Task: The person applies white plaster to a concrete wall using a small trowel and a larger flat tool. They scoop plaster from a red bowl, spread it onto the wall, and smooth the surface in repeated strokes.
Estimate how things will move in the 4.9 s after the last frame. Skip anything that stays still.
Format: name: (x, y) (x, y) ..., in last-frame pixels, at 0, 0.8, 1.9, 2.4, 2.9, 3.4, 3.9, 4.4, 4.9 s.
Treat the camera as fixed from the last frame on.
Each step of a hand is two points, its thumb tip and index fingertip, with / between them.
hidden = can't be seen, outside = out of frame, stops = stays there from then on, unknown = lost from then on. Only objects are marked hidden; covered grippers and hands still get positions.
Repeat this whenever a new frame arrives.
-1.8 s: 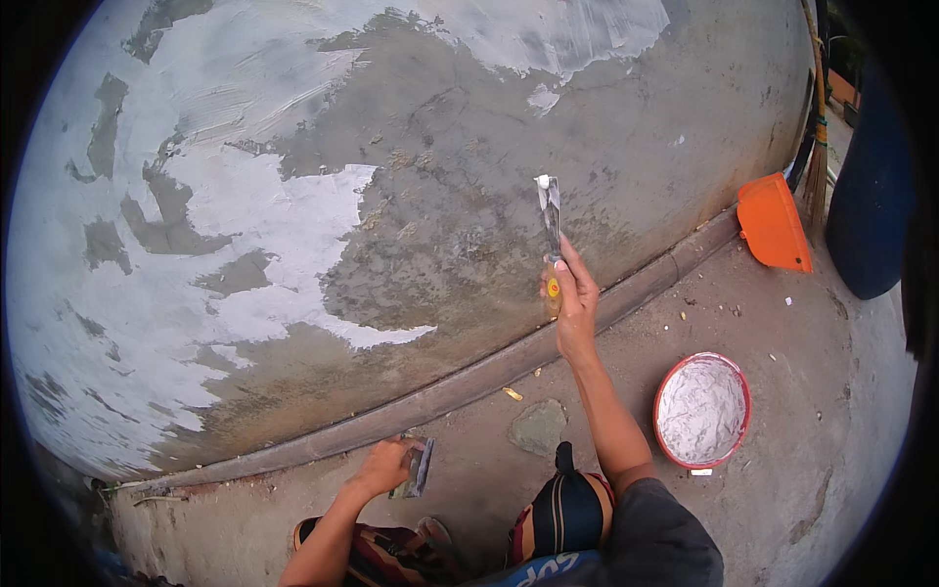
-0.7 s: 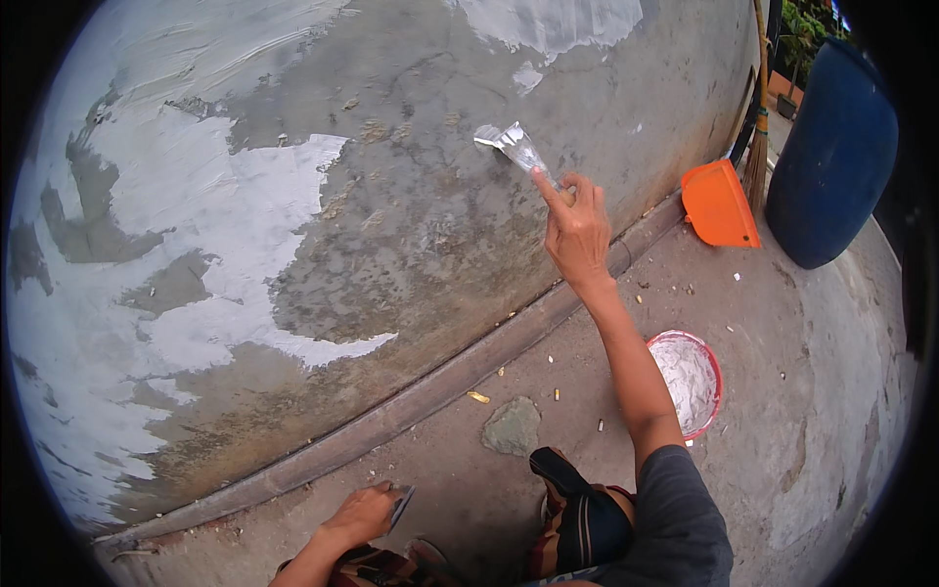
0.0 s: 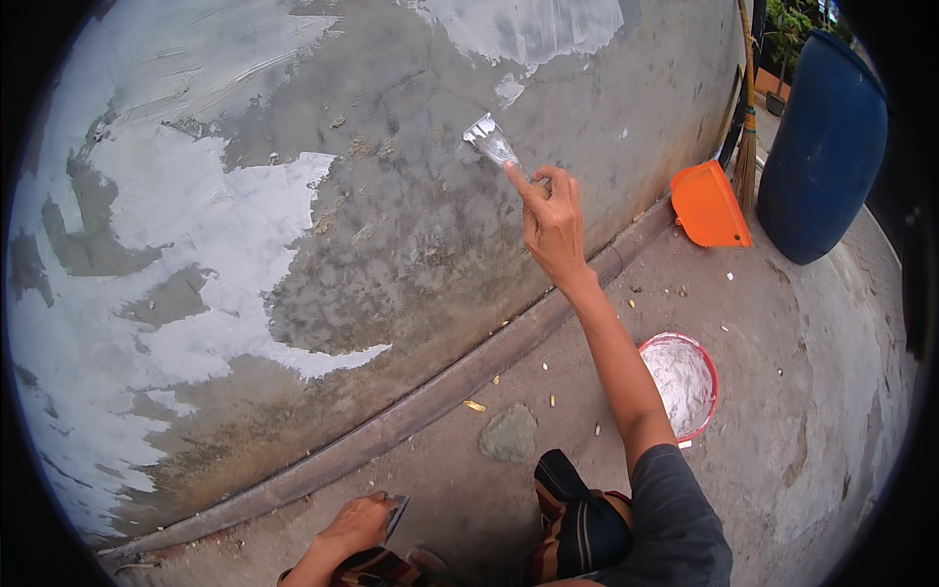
narrow putty knife with wooden handle: (512, 166) (529, 150) (514, 154) (522, 157) (514, 148) (487, 146) (485, 146) (464, 166) (474, 186)
wide flat metal scraper: (392, 517) (388, 518) (383, 518) (396, 508) (400, 509) (403, 507) (404, 501) stops
right hand: (532, 206)/(510, 168) (566, 184)/(531, 151) (547, 190)/(517, 155) (527, 195)/(518, 153) (521, 192)/(513, 151) (481, 186)/(481, 140) (482, 190)/(484, 143) (455, 208)/(469, 161) (476, 211)/(480, 166)

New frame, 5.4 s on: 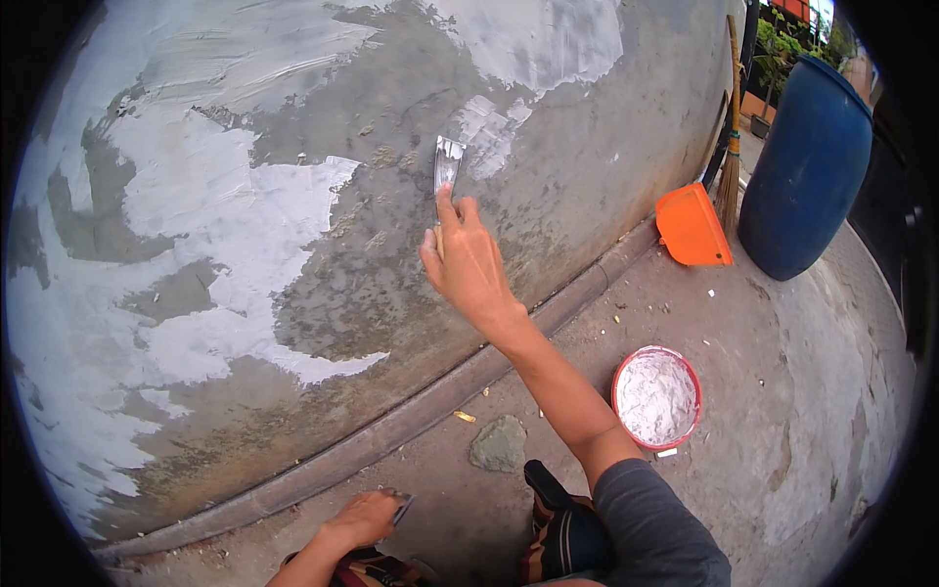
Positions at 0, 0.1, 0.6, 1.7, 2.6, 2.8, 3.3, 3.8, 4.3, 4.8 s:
narrow putty knife with wooden handle: (443, 194) (458, 197) (476, 164) (455, 149) (477, 169) (444, 208) (432, 195) (460, 167) (466, 138) (458, 137)
right hand: (437, 228)/(448, 186) (455, 224)/(465, 183) (463, 197)/(478, 155) (441, 181)/(455, 142) (468, 187)/(481, 147) (444, 225)/(454, 179) (426, 224)/(435, 179) (449, 196)/(457, 152) (451, 170)/(466, 129) (443, 174)/(455, 129)

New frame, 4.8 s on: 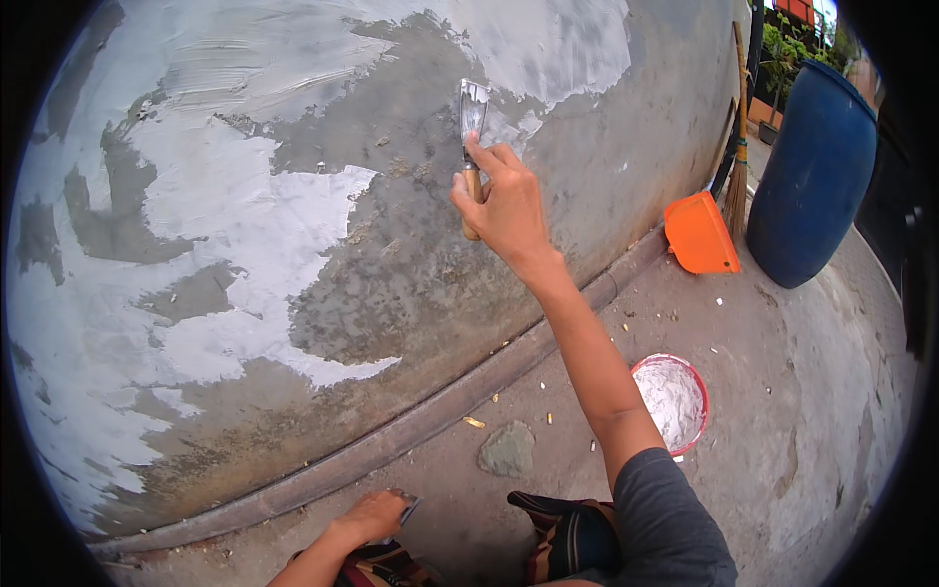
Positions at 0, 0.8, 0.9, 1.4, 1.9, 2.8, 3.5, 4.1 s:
narrow putty knife with wooden handle: (471, 148) (464, 338) (466, 362) (443, 420) (446, 426) (485, 441) (490, 417) (479, 447)
wide flat metal scraper: (403, 508) (415, 467) (404, 451) (404, 444) (402, 434) (393, 436) (408, 454) (403, 463)
left hand: (395, 517)/(406, 510) (394, 462)/(399, 452) (387, 452)/(382, 442) (385, 433)/(381, 414) (383, 431)/(379, 410) (378, 431)/(370, 405) (393, 441)/(373, 402) (393, 449)/(374, 414)
right hand: (457, 184)/(468, 141) (490, 343)/(461, 318) (487, 368)/(459, 349) (464, 436)/(436, 419) (468, 439)/(445, 422) (484, 440)/(490, 464) (494, 416)/(490, 417) (482, 444)/(487, 448)

